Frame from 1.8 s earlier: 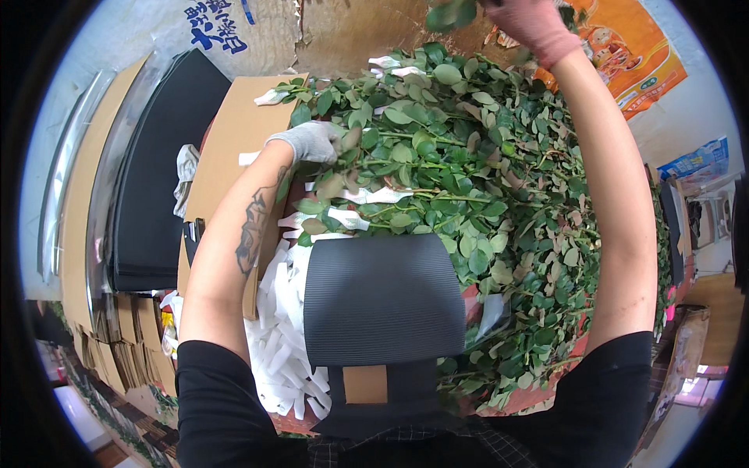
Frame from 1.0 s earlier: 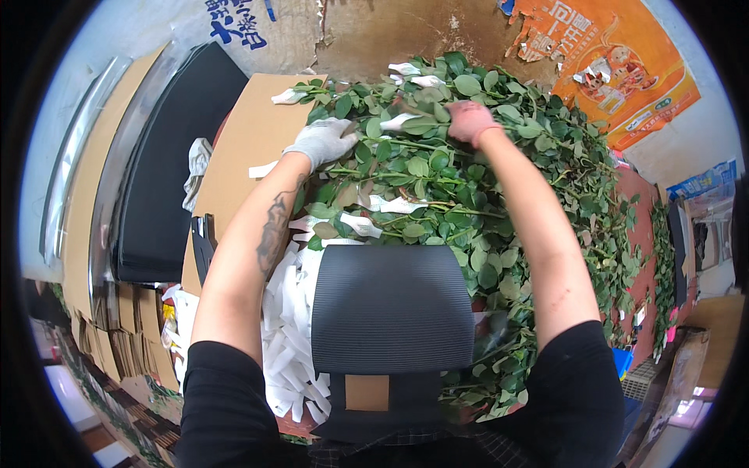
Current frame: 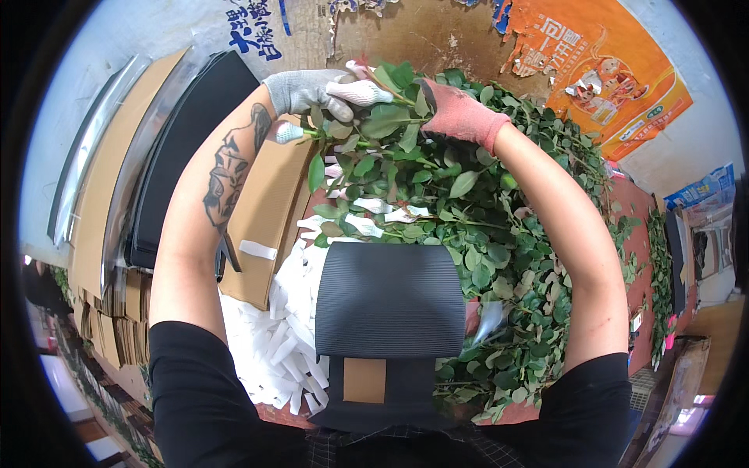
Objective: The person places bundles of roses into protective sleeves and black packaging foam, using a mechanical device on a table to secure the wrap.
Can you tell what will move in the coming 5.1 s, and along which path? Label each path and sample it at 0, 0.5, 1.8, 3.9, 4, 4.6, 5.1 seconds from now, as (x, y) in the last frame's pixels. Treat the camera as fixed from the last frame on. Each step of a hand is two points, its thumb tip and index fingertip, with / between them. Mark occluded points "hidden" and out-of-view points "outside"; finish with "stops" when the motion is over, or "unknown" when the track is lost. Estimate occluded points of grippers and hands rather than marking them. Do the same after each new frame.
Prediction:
bunch of pink roses: (404, 115) (493, 61) (524, 53) hidden hidden (609, 248) (481, 419)
left hand: (346, 119)/(376, 95) (354, 180)/(352, 186) (299, 143)/(331, 133) (397, 144)/(401, 125) (379, 94)/(382, 70) (413, 192)/(406, 172) (313, 340)/(326, 293)
right hand: (418, 120)/(411, 92) (508, 57)/(514, 36) (543, 42)/(538, 14) unknown

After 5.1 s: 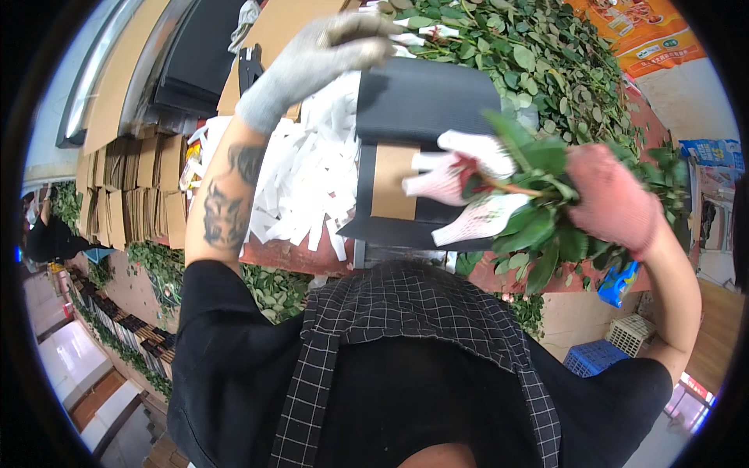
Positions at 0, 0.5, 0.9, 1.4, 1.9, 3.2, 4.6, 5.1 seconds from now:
bunch of pink roses: (532, 193) (443, 196) (427, 184) (430, 191) (467, 194) (422, 183) (427, 180) (428, 180)
white mesh bud sleeve: hidden hidden hidden hidden hidden (389, 200) (381, 209) (360, 202)
left hand: (381, 51)/(392, 35) (366, 173)/(378, 169) (375, 193)/(377, 178) (380, 188)/(388, 165) (417, 182)/(428, 174) (380, 184)/(376, 165) (369, 210)/(373, 193) (337, 199)/(340, 193)
right hand: (570, 192)/(549, 151) (454, 216)/(445, 194) (467, 193)/(451, 157) (438, 177)/(428, 161) (518, 172)/(515, 161) (435, 196)/(434, 177) (422, 222)/(419, 207) (418, 216)/(410, 204)

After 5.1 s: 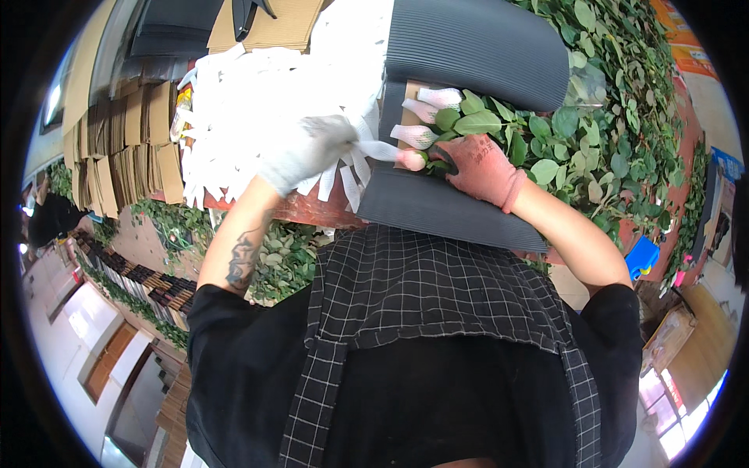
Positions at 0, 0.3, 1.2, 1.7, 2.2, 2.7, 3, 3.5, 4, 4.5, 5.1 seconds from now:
white mesh bud sleeve: (420, 110) (420, 110) (420, 110) (420, 110) (420, 110) (417, 123) (424, 120) (408, 121) hidden hidden hidden
white mesh bud sleeve: (440, 97) (440, 97) (440, 97) (440, 97) (440, 97) (440, 97) (440, 97) (440, 97) (440, 97) (440, 97) (417, 102)
left hand: (352, 146)/(355, 139) (396, 176)/(413, 164) (386, 147)/(385, 140) (327, 125)/(328, 111) (418, 171)/(421, 152) (409, 129)/(415, 114) (398, 115)/(401, 115) (379, 120)/(381, 119) (414, 150)/(423, 120) (414, 153)/(421, 124) (401, 103)/(403, 90)
right hand: (447, 171)/(439, 156) (449, 177)/(440, 156) (453, 165)/(440, 135) (449, 165)/(434, 132) (453, 142)/(456, 118) (458, 144)/(449, 121) (460, 145)/(454, 116) (459, 143)/(447, 117) (465, 137)/(448, 119) (463, 121)/(461, 92) (457, 118)/(443, 98)

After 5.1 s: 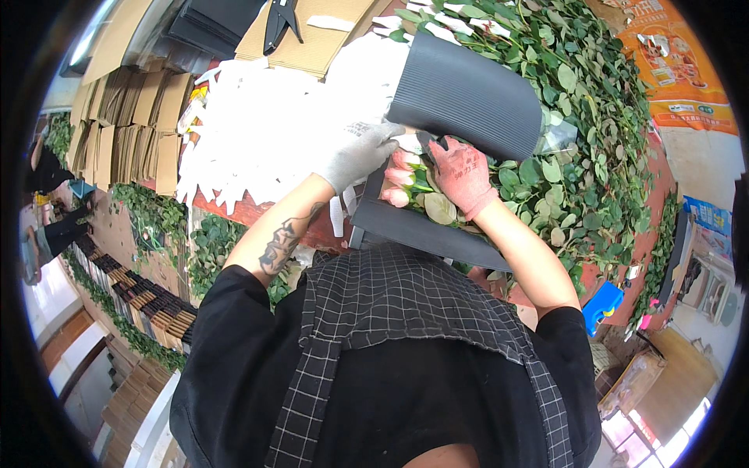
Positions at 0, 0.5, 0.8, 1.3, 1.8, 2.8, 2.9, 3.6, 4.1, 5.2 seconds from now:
bunch of pink roses: (439, 181) (438, 187) (436, 185) (444, 188) (457, 186) (457, 186) (457, 186) (457, 186) (457, 186) (449, 180)
single pink rose: hidden hidden hidden (525, 40) (528, 47) (642, 93) (639, 99) (700, 293) (610, 208) (447, 137)
white mesh bud sleeve: hidden hidden hidden (497, 25) (498, 29) (626, 42) (622, 43) hidden (557, 178) (413, 129)
left hand: (395, 141)/(398, 130) (376, 133)/(378, 128) (331, 117)/(335, 106) (397, 192)/(411, 160) (400, 198)/(416, 153) (636, 83)/(628, 82) (635, 84)/(628, 83) (598, 48)/(588, 47) (413, 175)/(427, 154) (412, 199)/(422, 161)
right hand: (440, 161)/(431, 142) (442, 160)/(435, 139) (439, 163)/(429, 141) (438, 166)/(432, 152) (529, 33)/(522, 25) (636, 101)/(649, 85) (635, 103)/(645, 85) (705, 307)/(710, 308) (618, 231)/(613, 205) (449, 158)/(439, 138)

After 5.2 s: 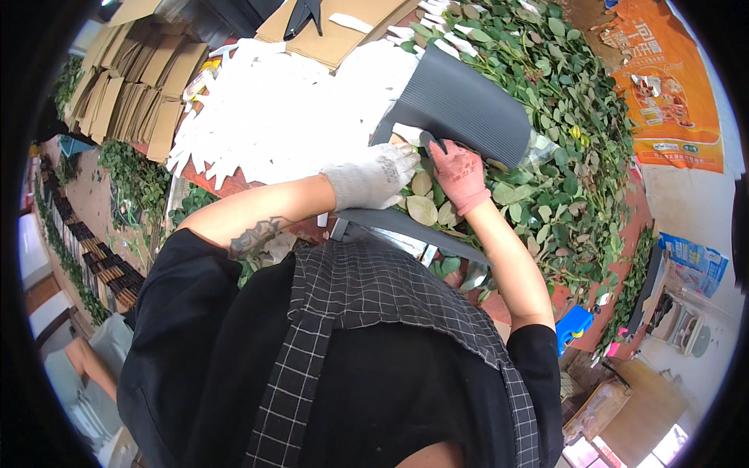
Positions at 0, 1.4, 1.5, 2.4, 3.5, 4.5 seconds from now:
bunch of pink roses: (435, 187) (418, 194) (418, 192) (430, 185) (424, 191) (425, 184)
white mesh bud sleeve: (408, 135) (321, 86) hidden hidden hidden hidden
left hand: (399, 198)/(414, 163) (322, 89)/(324, 82) (356, 130)/(365, 118) (396, 192)/(404, 174) (388, 142)/(416, 142) (391, 180)/(404, 170)
right hand: (438, 166)/(431, 145) (432, 157)/(428, 144) (434, 158)/(430, 142) (428, 174)/(430, 156) (413, 187)/(422, 176) (397, 212)/(405, 202)

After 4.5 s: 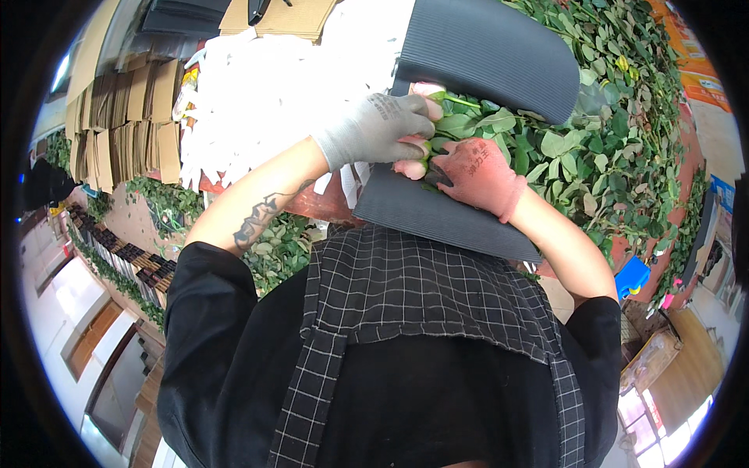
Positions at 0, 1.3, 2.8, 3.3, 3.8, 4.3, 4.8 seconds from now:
bunch of pink roses: (459, 143) (458, 143) (474, 151) (468, 143) (463, 148) (471, 157) (470, 146)
single pink rose: (454, 99) (446, 94) hidden (467, 95) (455, 98) (473, 122) (461, 99)
left hand: (417, 149)/(430, 132) (408, 157)/(417, 143) (423, 153)/(433, 117) (428, 159)/(430, 121) (425, 159)/(432, 120) (425, 147)/(445, 102) (385, 114)/(401, 88)
right hand: (430, 186)/(438, 171) (438, 130)/(439, 108) unknown

